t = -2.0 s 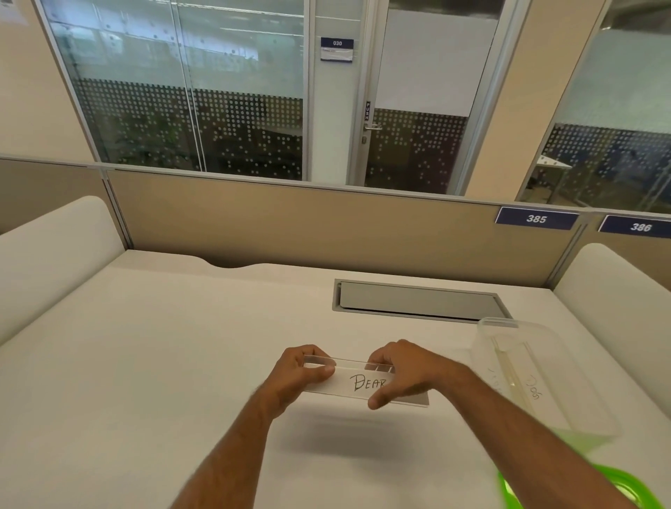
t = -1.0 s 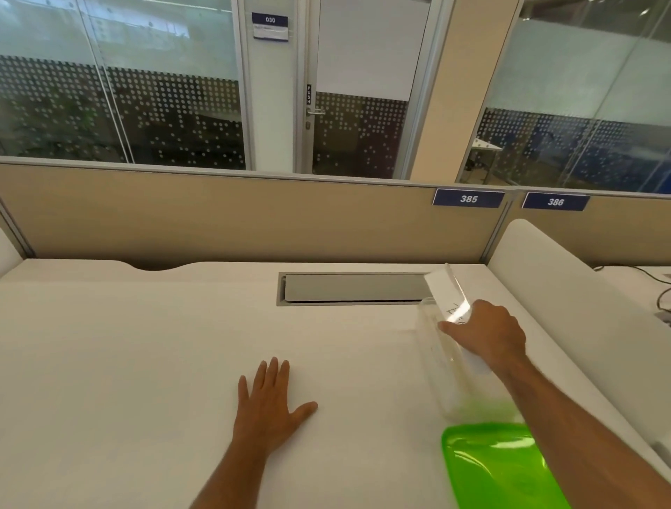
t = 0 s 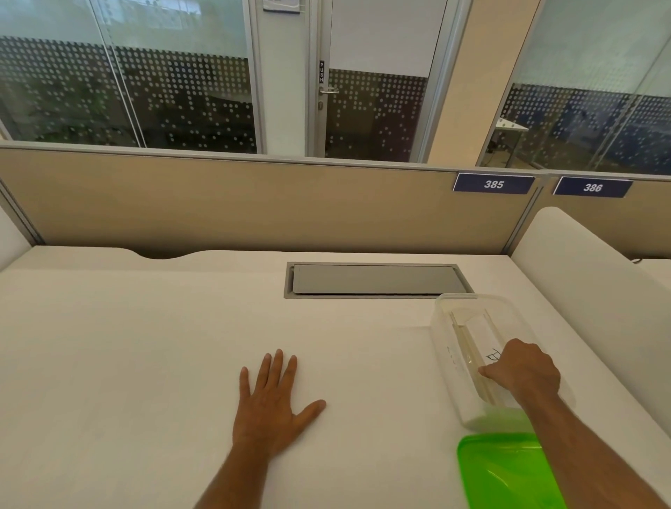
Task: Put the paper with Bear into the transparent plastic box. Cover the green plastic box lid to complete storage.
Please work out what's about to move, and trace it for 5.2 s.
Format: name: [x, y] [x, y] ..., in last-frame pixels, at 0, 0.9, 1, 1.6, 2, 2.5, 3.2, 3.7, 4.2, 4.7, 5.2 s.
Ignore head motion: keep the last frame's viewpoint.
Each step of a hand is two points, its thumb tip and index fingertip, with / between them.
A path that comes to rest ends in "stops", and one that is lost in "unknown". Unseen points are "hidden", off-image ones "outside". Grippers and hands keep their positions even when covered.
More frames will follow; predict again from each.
green plastic lid: [514, 481] [514, 481] [514, 481] [514, 481] [514, 481] [514, 481] outside outside [649, 456] [585, 383] [554, 359]
left hand: [319, 399]/[290, 353] [321, 399]/[291, 355] [325, 400]/[294, 353] [362, 408]/[329, 345] [417, 434]/[382, 362] [465, 465]/[433, 405] [473, 470]/[455, 444] [446, 409]/[449, 404] [422, 306]/[421, 292] [475, 321]/[447, 303] [448, 316]/[448, 310]
right hand: [480, 373]/[505, 367] [463, 330]/[494, 322] [448, 328]/[479, 307] [413, 380]/[448, 331] [481, 409]/[530, 361] [558, 464]/[627, 440] [579, 496]/[614, 502] [615, 463]/[626, 471] [605, 378]/[629, 387] [552, 368]/[539, 363] [542, 332]/[551, 327]

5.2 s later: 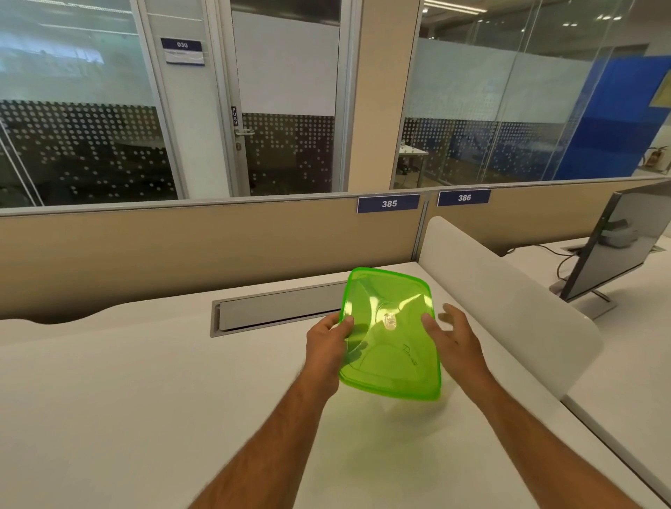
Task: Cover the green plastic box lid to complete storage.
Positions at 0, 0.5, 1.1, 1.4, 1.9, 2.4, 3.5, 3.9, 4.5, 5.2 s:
green plastic lid: [390, 331] [395, 315] [401, 312] [391, 316] [407, 338] stops
left hand: [352, 321]/[353, 316] [351, 315]/[353, 320] [371, 330]/[364, 325] [344, 321]/[342, 319] [353, 310]/[352, 319] [363, 307]/[357, 313] [357, 301]/[354, 317] [358, 301]/[352, 314] [355, 305]/[351, 314] [358, 310]/[352, 323]
right hand: [423, 318]/[434, 314] [423, 325]/[424, 321] [412, 326]/[408, 321] [454, 318]/[432, 325] [430, 323]/[436, 325] [431, 329]/[443, 340] [405, 294]/[413, 309] [404, 299]/[416, 313] [406, 299]/[415, 312] [408, 294]/[421, 315]

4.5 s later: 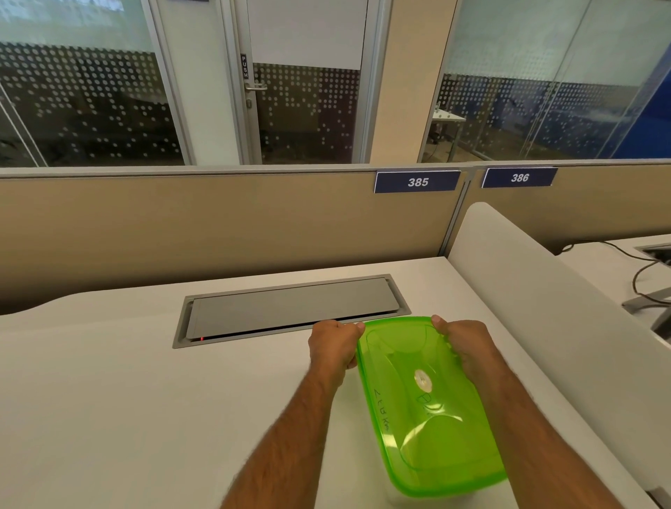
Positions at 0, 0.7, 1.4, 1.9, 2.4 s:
left hand: [360, 324]/[353, 337] [362, 335]/[352, 353] [414, 465]/[381, 454] [410, 467]/[375, 453] [416, 467]/[377, 452]
right hand: [431, 317]/[442, 338] [434, 314]/[451, 348] [489, 449]/[494, 451] [487, 447]/[499, 455] [489, 443]/[500, 452]

